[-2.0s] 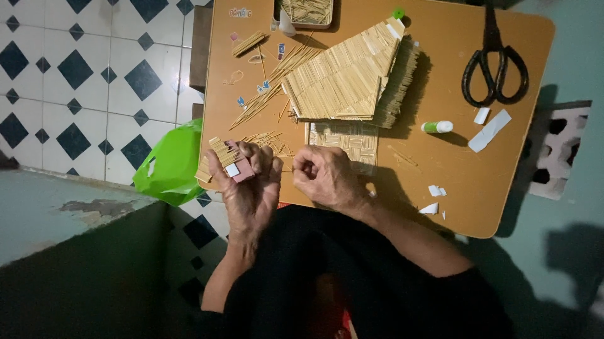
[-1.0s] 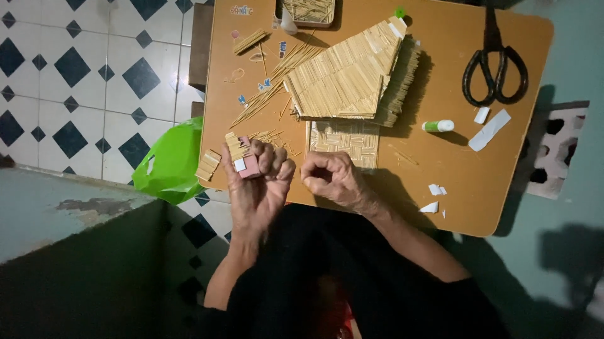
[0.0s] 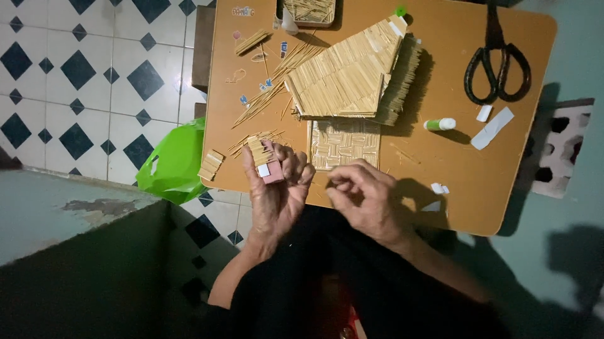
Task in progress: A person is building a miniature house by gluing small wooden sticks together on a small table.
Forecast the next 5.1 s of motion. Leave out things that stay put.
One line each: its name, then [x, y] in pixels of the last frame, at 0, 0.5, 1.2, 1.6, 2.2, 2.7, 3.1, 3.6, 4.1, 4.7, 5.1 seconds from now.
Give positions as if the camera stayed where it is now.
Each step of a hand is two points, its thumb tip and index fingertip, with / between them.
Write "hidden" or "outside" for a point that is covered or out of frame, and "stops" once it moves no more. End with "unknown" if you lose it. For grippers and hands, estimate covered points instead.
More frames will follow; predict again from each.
pink card with a row of glued sticks: [265, 161] [268, 163] [281, 168] [272, 159] [299, 173] [305, 179] [307, 179] [306, 177] [308, 177] stops
short wooden stick piece: hidden [316, 180] [319, 182] [320, 183] [313, 188] [307, 188] [307, 189] hidden hidden hidden hidden
left hand: [238, 149]/[276, 153] [238, 153]/[280, 157] [245, 161]/[293, 163] [249, 144]/[284, 154] [263, 159]/[309, 169] [278, 170]/[320, 161] [281, 169]/[319, 162] [282, 169]/[323, 164] [284, 168]/[321, 163] [293, 168]/[329, 166] [290, 163]/[327, 163]
right hand: [326, 189]/[330, 180] [320, 180]/[322, 183] [326, 172]/[325, 174] [324, 184]/[325, 189] [326, 187]/[321, 187] [316, 184]/[315, 186] [317, 189]/[310, 194] [312, 187]/[304, 193] [317, 184]/[309, 184] [317, 174]/[322, 183] [323, 171]/[326, 186]

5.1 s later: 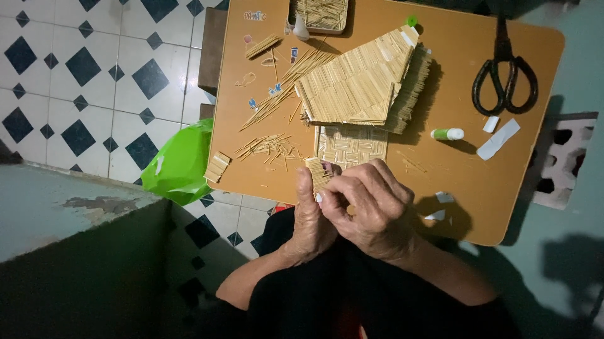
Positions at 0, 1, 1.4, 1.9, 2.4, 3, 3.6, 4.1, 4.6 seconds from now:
pink card with a row of glued sticks: [318, 178] [319, 176] [318, 179] [322, 179] [323, 177] [326, 177] [301, 161] [294, 152] [295, 150]
left hand: [298, 167]/[334, 167] [296, 166]/[341, 174] [292, 165]/[332, 173] [296, 168]/[333, 166] [297, 166]/[342, 161] [302, 165]/[346, 166] [273, 145]/[315, 158] [268, 134]/[310, 148] [266, 135]/[308, 147]
right hand: [332, 176]/[335, 190] [322, 177]/[329, 187] [331, 190]/[328, 188] [332, 195]/[321, 190] [334, 200]/[324, 193] [334, 195]/[326, 188] [377, 192]/[374, 178] [343, 179]/[351, 179] [350, 168]/[354, 174]

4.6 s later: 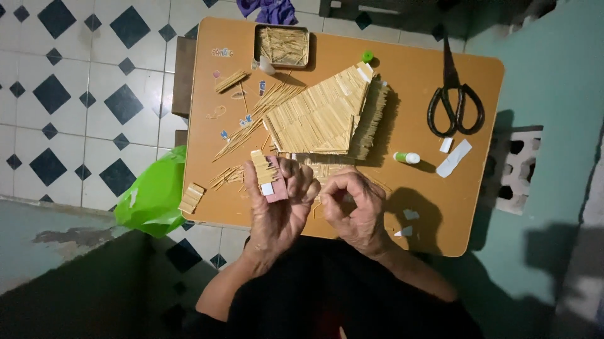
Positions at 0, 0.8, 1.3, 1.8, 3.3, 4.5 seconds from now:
pink card with a row of glued sticks: [269, 176] [310, 187] [314, 191] [314, 190] [267, 176] [260, 183]
left hand: [239, 164]/[281, 173] [276, 170]/[325, 182] [286, 174]/[328, 179] [285, 175]/[326, 179] [235, 161]/[284, 170] [222, 175]/[276, 177]
right hand: [322, 191]/[326, 196] [332, 205]/[331, 197] [326, 198]/[323, 204] [327, 195]/[326, 202] [328, 190]/[328, 196] [317, 185]/[319, 188]

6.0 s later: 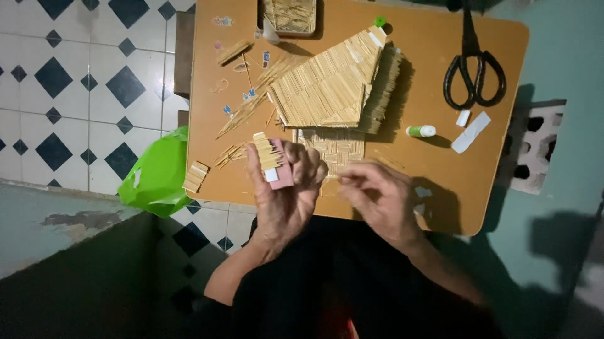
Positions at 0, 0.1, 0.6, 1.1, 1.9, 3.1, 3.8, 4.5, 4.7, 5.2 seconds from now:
pink card with a row of glued sticks: [273, 161] [275, 166] [284, 162] [216, 171] [213, 174] [217, 172] [219, 172] [210, 172] [208, 174] [199, 178]
left hand: [243, 147]/[287, 158] [233, 152]/[287, 162] [244, 148]/[302, 158] [188, 164]/[229, 163] [189, 164]/[226, 165] [191, 164]/[229, 164] [193, 164]/[232, 166] [184, 165]/[223, 163] [182, 166]/[221, 166] [173, 169]/[211, 169]
right hand: [337, 187]/[337, 174] [325, 180]/[332, 169] [329, 174]/[336, 172] [337, 160]/[334, 161] [334, 163]/[329, 158] [350, 160]/[340, 158] [344, 168]/[334, 168] [410, 150]/[436, 136] [399, 143]/[432, 126] [404, 140]/[423, 126]

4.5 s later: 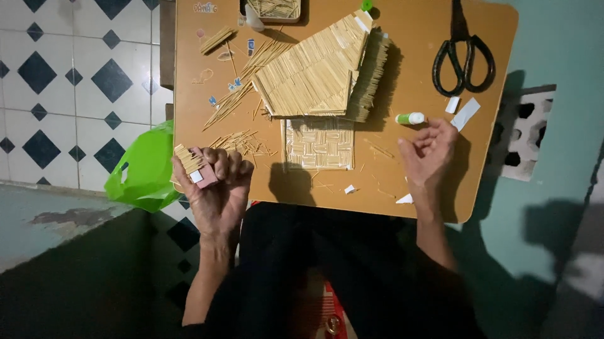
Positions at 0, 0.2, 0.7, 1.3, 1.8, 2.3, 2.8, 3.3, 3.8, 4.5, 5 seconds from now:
pink card with a row of glued sticks: [195, 167] [194, 169] [185, 173] [165, 180] [152, 188] [151, 194] [157, 186] [171, 185] [167, 185] [177, 170] [186, 165]
long thin wooden stick: hidden hidden hidden hidden hidden hidden hidden hidden hidden [257, 169] [269, 176]
left hand: [168, 160]/[209, 157] [166, 161]/[207, 160] [157, 165]/[197, 164] [137, 175]/[177, 167] [121, 187]/[163, 175] [121, 191]/[161, 182] [129, 182]/[169, 175] [142, 180]/[184, 175] [139, 182]/[179, 175] [142, 164]/[194, 162] [152, 157]/[199, 156]
right hand: [402, 139]/[429, 124] [391, 132]/[424, 114] [396, 129]/[415, 114] [390, 163]/[393, 178] [231, 153]/[232, 151] [207, 122]/[211, 117] [211, 120]/[215, 117] [211, 119]/[216, 122] [216, 116]/[212, 120] [260, 176]/[266, 174] [284, 170]/[282, 178]

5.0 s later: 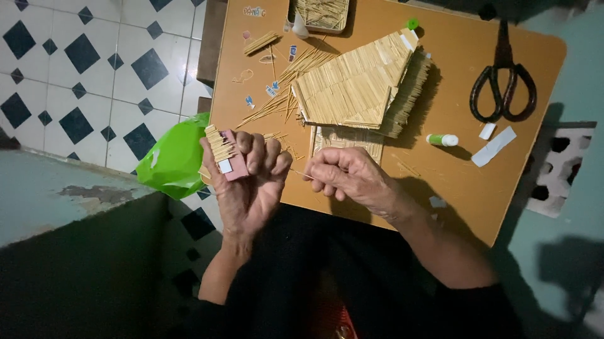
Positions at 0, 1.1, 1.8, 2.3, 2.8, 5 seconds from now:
pink card with a row of glued sticks: [226, 153] [281, 93] [282, 92] [316, 81] [360, 59] [328, 76]
large black scissors: [503, 68] [503, 68] [535, 79] [595, 173] [453, 182] [544, 174]
long thin wooden stick: [301, 173] hidden hidden [409, 126] [484, 109] [438, 117]
left hand: [195, 143]/[239, 146] [250, 71]/[300, 97] [248, 74]/[301, 92] [277, 60]/[340, 81] [321, 32]/[392, 65] [295, 49]/[353, 78]
right hand: [316, 169]/[312, 177] [496, 94]/[512, 76] [531, 101]/[539, 98] [494, 213]/[513, 200] [397, 220]/[413, 172] [489, 163]/[538, 162]

